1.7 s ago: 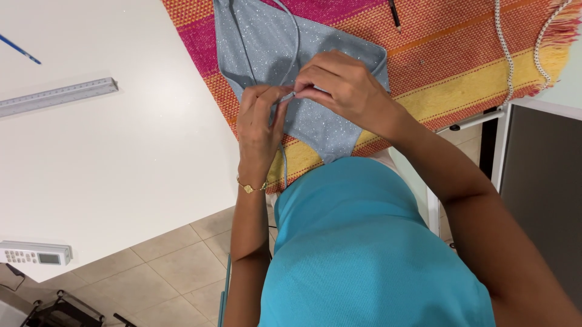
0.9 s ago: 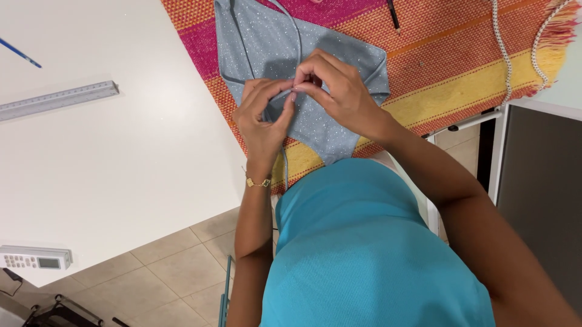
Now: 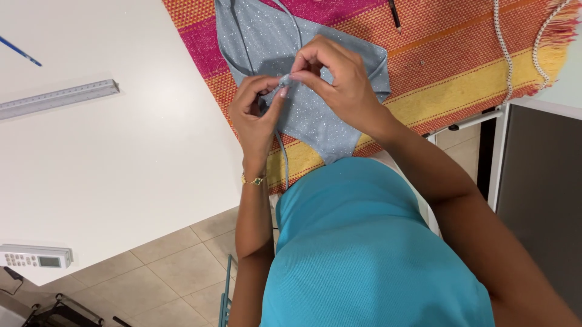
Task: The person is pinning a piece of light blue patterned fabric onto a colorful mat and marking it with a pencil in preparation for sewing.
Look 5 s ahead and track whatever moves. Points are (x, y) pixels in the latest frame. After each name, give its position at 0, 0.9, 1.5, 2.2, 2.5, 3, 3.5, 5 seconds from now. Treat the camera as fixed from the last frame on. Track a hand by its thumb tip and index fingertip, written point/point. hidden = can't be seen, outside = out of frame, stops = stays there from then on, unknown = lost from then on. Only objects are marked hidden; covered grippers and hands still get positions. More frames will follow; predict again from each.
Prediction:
light blue fabric cord: (285, 82) (272, 91) (271, 87) (274, 86) (276, 89) (277, 87) (277, 87) (287, 71)
left hand: (286, 86)/(283, 80) (261, 88)/(260, 90) (266, 88)/(264, 86) (269, 88)/(270, 85) (271, 89)/(271, 87) (272, 88)/(274, 86) (273, 90)/(273, 84) (270, 90)/(276, 94)
right hand: (290, 72)/(297, 74) (284, 88)/(288, 83) (279, 89)/(277, 83) (280, 83)/(286, 82) (285, 90)/(287, 88) (277, 86)/(287, 80) (280, 82)/(287, 82) (296, 60)/(299, 63)

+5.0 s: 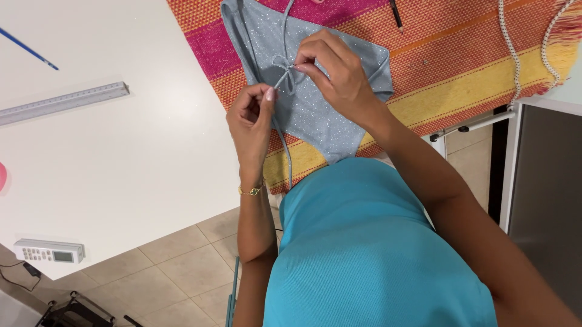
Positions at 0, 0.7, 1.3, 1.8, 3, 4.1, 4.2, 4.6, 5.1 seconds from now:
light blue glittery fabric piece: (302, 71) (301, 70) (310, 77) (303, 75) (294, 56) (298, 59) stops
light blue fabric cord: (287, 71) (281, 79) (269, 83) (279, 59) (282, 58) (282, 65) (280, 64) (282, 65) (286, 64)
black pencil: (395, 11) (395, 11) (394, 11) (412, 14) (335, 71) (330, 45) (327, 47) (345, 54) (341, 42)
left hand: (270, 90)/(277, 94) (282, 85)/(280, 77) (264, 86)/(263, 79) (283, 67)/(280, 50) (286, 62)/(280, 55) (287, 66)/(285, 56) stops
right hand: (295, 60)/(298, 63) (286, 76)/(291, 74) (403, 16)/outside (364, 21)/(366, 22) (318, 71)/(307, 75) (311, 59)/(303, 60) (309, 60)/(301, 60) (323, 61)/(311, 65) (311, 58)/(300, 60)

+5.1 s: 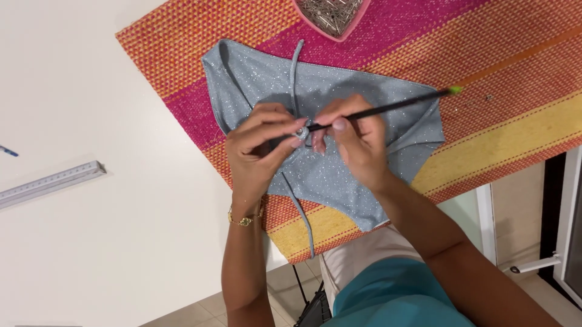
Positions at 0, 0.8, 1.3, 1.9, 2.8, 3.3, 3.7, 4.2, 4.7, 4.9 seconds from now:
light blue glittery fabric piece: (323, 125) (321, 132) (323, 134) (322, 137) (322, 138) (323, 139) (322, 137) (323, 137) (324, 142) (325, 144)
light blue fabric cord: (302, 133) (272, 125) (272, 116) (280, 122) (276, 116) (273, 120) (279, 117) (284, 119) (281, 135) (276, 144)
black pencil: (384, 109) (438, 30) (407, 20) stops
left hand: (304, 136)/(301, 122) (267, 126)/(275, 111) (271, 122)/(276, 108) (279, 125)/(284, 116) (272, 125)/(277, 109) (277, 125)/(287, 119) (281, 126)/(286, 113) (289, 128)/(293, 113) (292, 128)/(295, 114) (290, 129)/(293, 121)
right hand: (337, 122)/(321, 122) (411, 64)/(417, 101) (274, 125)/(277, 112) (286, 122)/(292, 116) (279, 112)/(282, 106) (281, 106)/(278, 106) (316, 83)/(334, 73) (283, 100)/(285, 102) (262, 104)/(260, 122) (271, 132)/(267, 145)

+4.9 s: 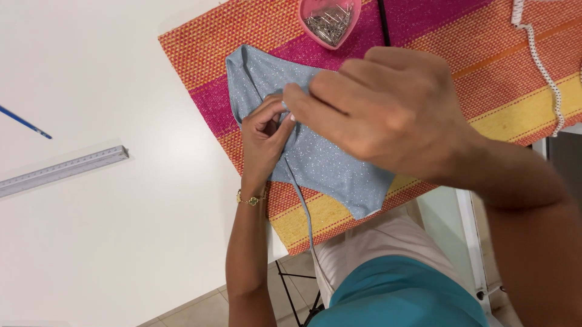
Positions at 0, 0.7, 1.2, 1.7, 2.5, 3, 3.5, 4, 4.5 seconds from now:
light blue glittery fabric piece: (325, 125) (325, 125) (319, 122) (329, 120) (329, 133) (345, 134) (354, 133) (359, 128) (362, 128)
light blue fabric cord: (288, 111) (321, 123) (327, 130) (341, 146) (332, 176) (328, 176) (336, 183) stops
left hand: (296, 112)/(298, 106) (316, 122)/(309, 100) (325, 145)/(315, 123) (339, 161)/(317, 154) (309, 155)/(297, 157) (322, 162)/(302, 164) (328, 171)/(313, 182) (330, 173)/(318, 188) (339, 175)/(327, 191)
right hand: (296, 72)/(291, 87) (425, 138)/(413, 123) (361, 134)/(356, 133) (382, 100)/(372, 96) outside (349, 201)/(330, 181) (351, 191)/(343, 189) (350, 184)/(345, 187) (338, 190)/(334, 181)

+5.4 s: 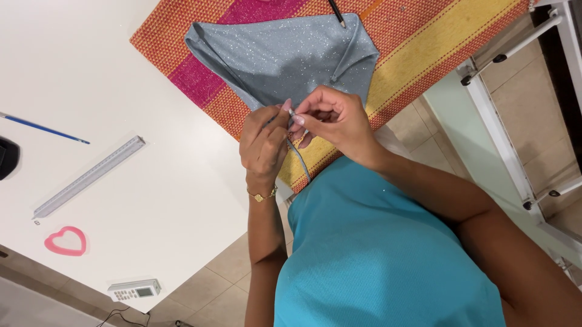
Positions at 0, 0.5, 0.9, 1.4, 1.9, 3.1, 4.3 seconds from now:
light blue glittery fabric piece: (289, 67) (290, 69) (291, 70) (288, 76) (278, 86) (276, 86) (271, 83)
light blue fabric cord: (291, 114) (294, 117) (300, 124) (294, 130) (284, 144) (293, 142) (282, 131)
left hand: (292, 116)/(287, 129) (290, 122)/(290, 127) (296, 128)/(295, 133) (290, 134)/(268, 139) (275, 148)/(262, 136) (296, 149)/(276, 131) (277, 137)/(282, 133)
right hand: (296, 122)/(295, 115) (299, 115)/(296, 109) (306, 127)/(308, 121) (345, 35)/(356, 32) outside (373, 54)/(365, 34) (289, 123)/(287, 124)

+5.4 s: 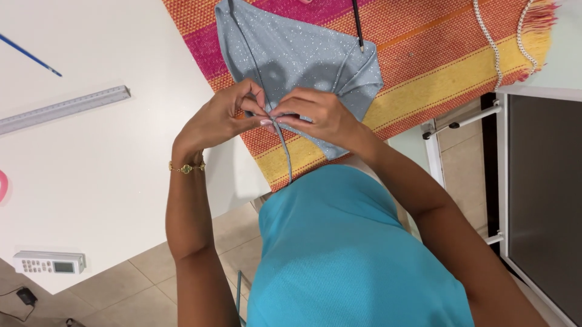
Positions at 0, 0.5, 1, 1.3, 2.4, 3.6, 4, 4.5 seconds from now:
light blue fabric cord: (273, 119) (273, 118) (273, 119) (290, 116) (289, 138) (285, 127) (286, 123) (277, 117)
left hand: (269, 129)/(271, 111) (255, 133)/(255, 118) (247, 135)/(253, 116) (299, 127)/(302, 103) (286, 143)/(289, 140) (276, 130)/(280, 126) (277, 126)/(280, 122) (270, 122)/(274, 117)
right hand: (277, 118)/(273, 115) (289, 111)/(287, 110) (303, 110)/(300, 109) (298, 118)/(294, 106) (291, 144)/(288, 138) (287, 128)/(282, 121) (284, 129)/(279, 114) (278, 122)/(277, 113)

